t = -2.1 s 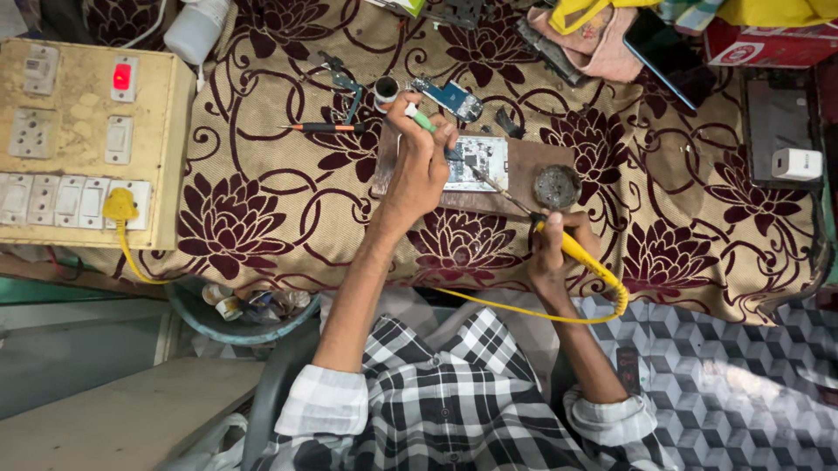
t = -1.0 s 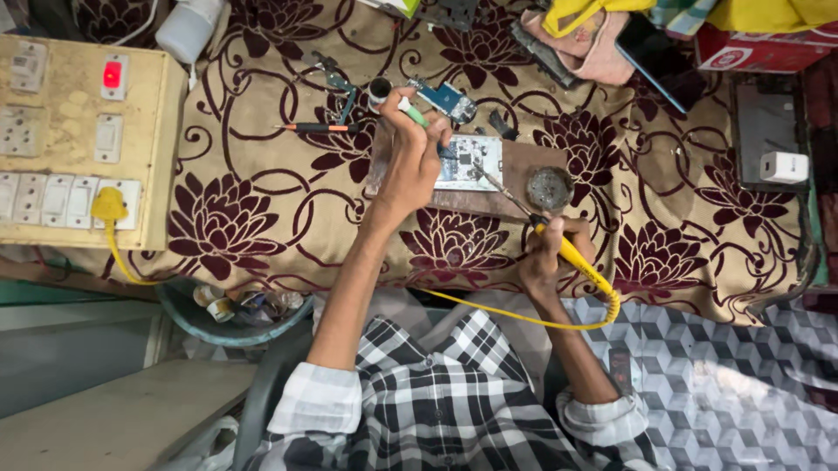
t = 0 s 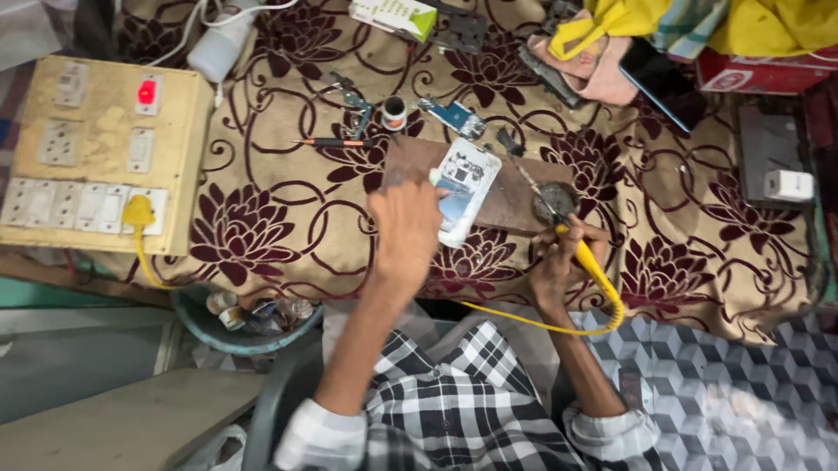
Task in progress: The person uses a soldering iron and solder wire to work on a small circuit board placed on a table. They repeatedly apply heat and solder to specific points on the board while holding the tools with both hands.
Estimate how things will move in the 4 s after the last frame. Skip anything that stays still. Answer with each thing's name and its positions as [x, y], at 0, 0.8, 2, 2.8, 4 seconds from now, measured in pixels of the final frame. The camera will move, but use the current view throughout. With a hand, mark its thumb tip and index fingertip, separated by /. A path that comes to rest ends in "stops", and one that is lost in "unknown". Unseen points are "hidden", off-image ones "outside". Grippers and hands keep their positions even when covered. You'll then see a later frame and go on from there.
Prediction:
yellow soldering iron: [568, 237] [570, 238] [550, 247] [547, 246] [543, 247]
green-handled screwdriver: hidden hidden [402, 159] [415, 175] [415, 177]
opened white phone with exposed circuit board: [461, 192] [468, 203] [475, 199] [479, 197] [474, 192]
left hand: [441, 195]/[432, 200] [421, 230]/[437, 199] [410, 155]/[398, 134] [426, 172]/[409, 145] [419, 177]/[408, 156]
right hand: [579, 230]/[576, 222] [576, 230]/[577, 222] [559, 232]/[555, 240] [560, 231]/[556, 241] [551, 239]/[551, 237]

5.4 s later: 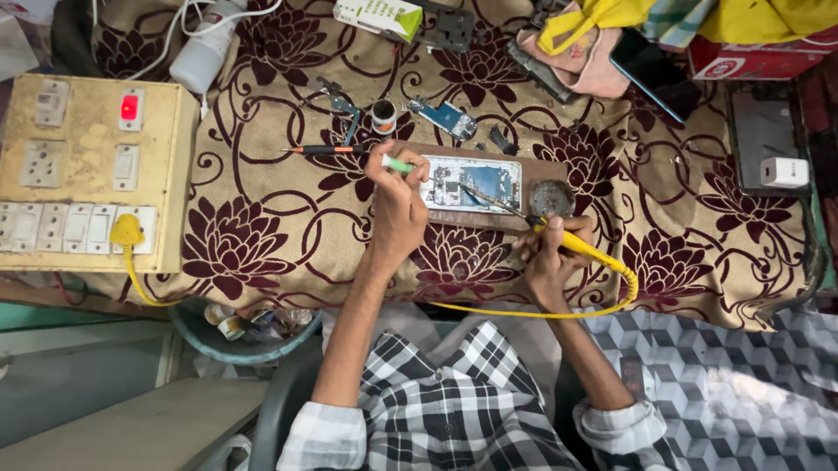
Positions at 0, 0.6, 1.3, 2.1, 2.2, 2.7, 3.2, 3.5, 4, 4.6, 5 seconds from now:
yellow soldering iron: [547, 232] [537, 243] [531, 240] [553, 228] [557, 229] [549, 226] [548, 229] [546, 231] [544, 239] [541, 234] [540, 241]
green-handled screwdriver: [406, 169] [404, 169] [403, 166] [406, 166] [402, 159] [408, 160] [410, 155] [413, 148] [408, 165] stops
left hand: [411, 176]/[397, 147] [408, 174]/[394, 147] [407, 168]/[394, 150] [411, 167]/[402, 144] [411, 159]/[402, 137] [415, 159]/[405, 129] [413, 162]/[409, 126] [416, 157]/[413, 119] [417, 164]/[397, 133] [412, 159]/[402, 135] [409, 165]/[405, 146]
right hand: [558, 222]/[555, 226] [545, 232]/[544, 239] [540, 229]/[539, 238] [555, 232]/[559, 216] [566, 222]/[557, 215] [554, 215]/[545, 216] [554, 219]/[546, 220] [554, 223]/[549, 223] [554, 230]/[546, 231] [546, 227]/[539, 224] [549, 232]/[542, 231]

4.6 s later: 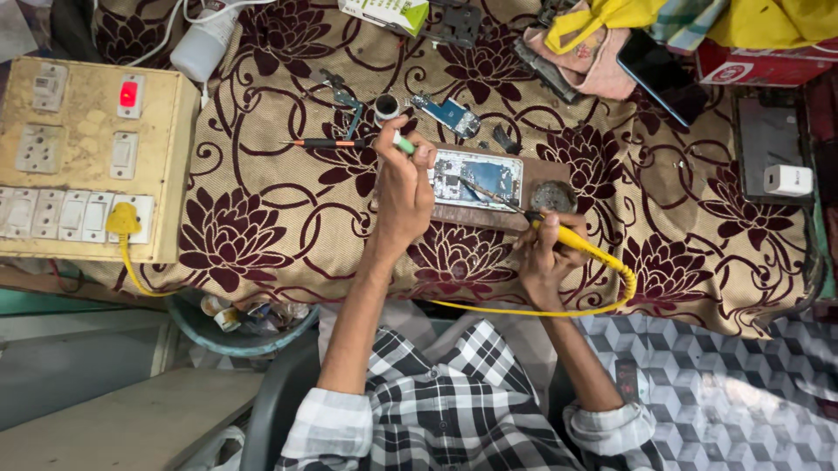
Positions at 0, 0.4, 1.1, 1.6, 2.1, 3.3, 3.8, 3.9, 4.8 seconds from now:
yellow soldering iron: [546, 228] [545, 235] [548, 234] [551, 226] [548, 225] [553, 224] [549, 222] [548, 221] [574, 217]
left hand: [418, 148]/[408, 123] [415, 154]/[411, 134] [415, 147]/[409, 132] [414, 146]/[408, 141] [413, 146]/[408, 140] [415, 144]/[410, 142] [416, 143]/[408, 136] [418, 149]/[403, 139] [423, 198]/[402, 196]
right hand: [551, 221]/[545, 218] [554, 226]/[547, 225] [555, 225]/[547, 226] [563, 215]/[551, 216] [555, 214]/[543, 215] [563, 215]/[552, 217] [558, 213]/[550, 216] [556, 210]/[551, 213] [576, 213]/[571, 203]

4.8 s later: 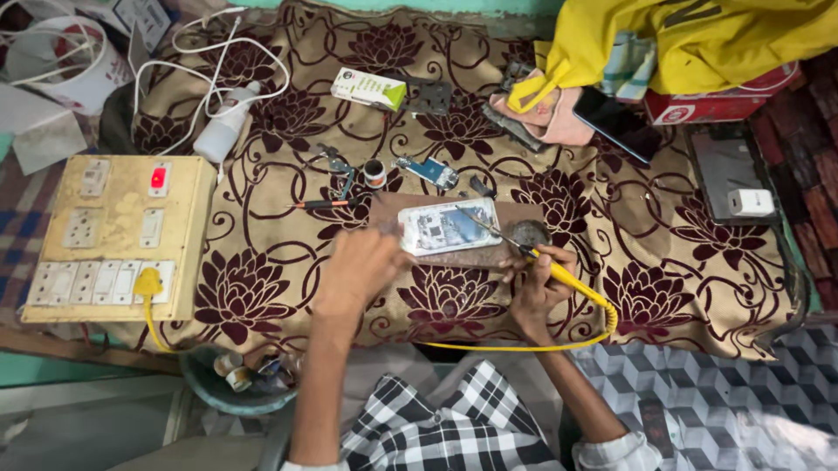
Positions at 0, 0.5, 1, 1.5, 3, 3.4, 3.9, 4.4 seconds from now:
yellow soldering iron: [543, 262] [540, 265] [531, 267] [530, 275] [526, 262] [535, 272] [529, 274] [526, 279]
left hand: [407, 254]/[389, 254] [452, 257]/[437, 239] [406, 190]/[398, 175] [394, 189]/[389, 177] [405, 194]/[408, 189] stops
right hand: [543, 257]/[540, 250] [548, 258]/[540, 254] [534, 259]/[533, 261] [537, 265]/[537, 272] [518, 270]/[525, 254] [540, 263]/[534, 260] [534, 267]/[532, 265] [532, 270]/[527, 271]

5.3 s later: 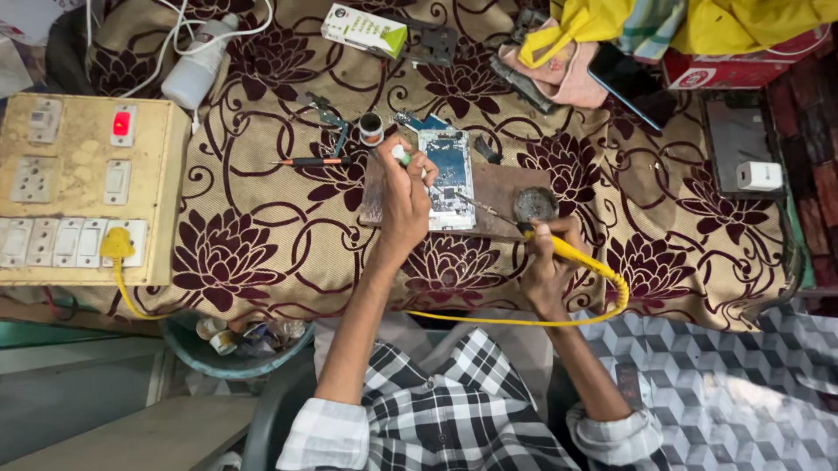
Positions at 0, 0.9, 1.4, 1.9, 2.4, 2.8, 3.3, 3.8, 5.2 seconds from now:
green-handled screwdriver: [409, 162] [408, 159] [399, 178] [407, 189] [415, 206] [399, 178] [399, 173] [387, 177] [392, 148]
left hand: [414, 155]/[414, 148] [415, 153]/[414, 148] [402, 169]/[403, 175] [402, 181]/[400, 182] [402, 196]/[407, 196] [389, 169]/[394, 164] [405, 166]/[402, 160] [391, 163]/[389, 156] [401, 141]/[397, 127]

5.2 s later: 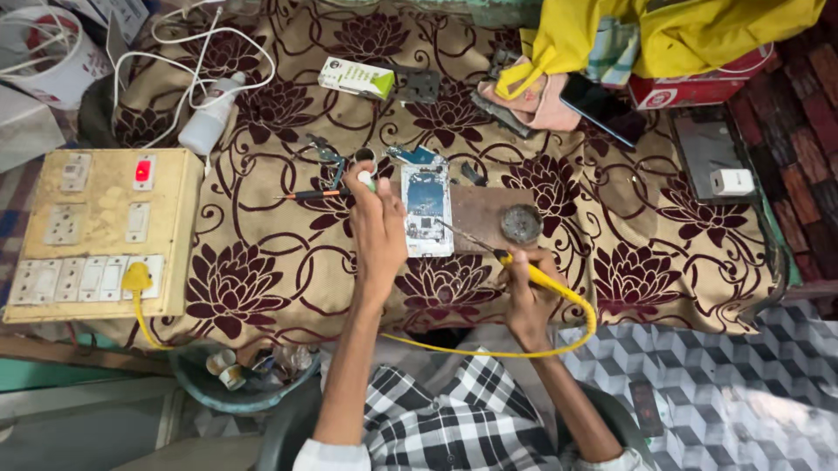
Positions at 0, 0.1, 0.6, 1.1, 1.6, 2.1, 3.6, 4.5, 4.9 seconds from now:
yellow soldering iron: [515, 266] [514, 264] [512, 264] [517, 261] [521, 256] [540, 244] [527, 261] stops
green-handled screwdriver: [375, 188] [378, 187] [387, 195] [386, 210] [387, 210] stops
left hand: [381, 181]/[379, 169] [383, 175]/[382, 164] [389, 186]/[384, 171] [391, 202]/[384, 186] [398, 206]/[385, 189] [401, 212]/[390, 195] stops
right hand: [520, 256]/[513, 259] [516, 252]/[512, 259] [513, 253]/[510, 266] [522, 246]/[514, 255] [523, 246]/[514, 249] [546, 241]/[536, 235] [533, 253]/[526, 251] stops

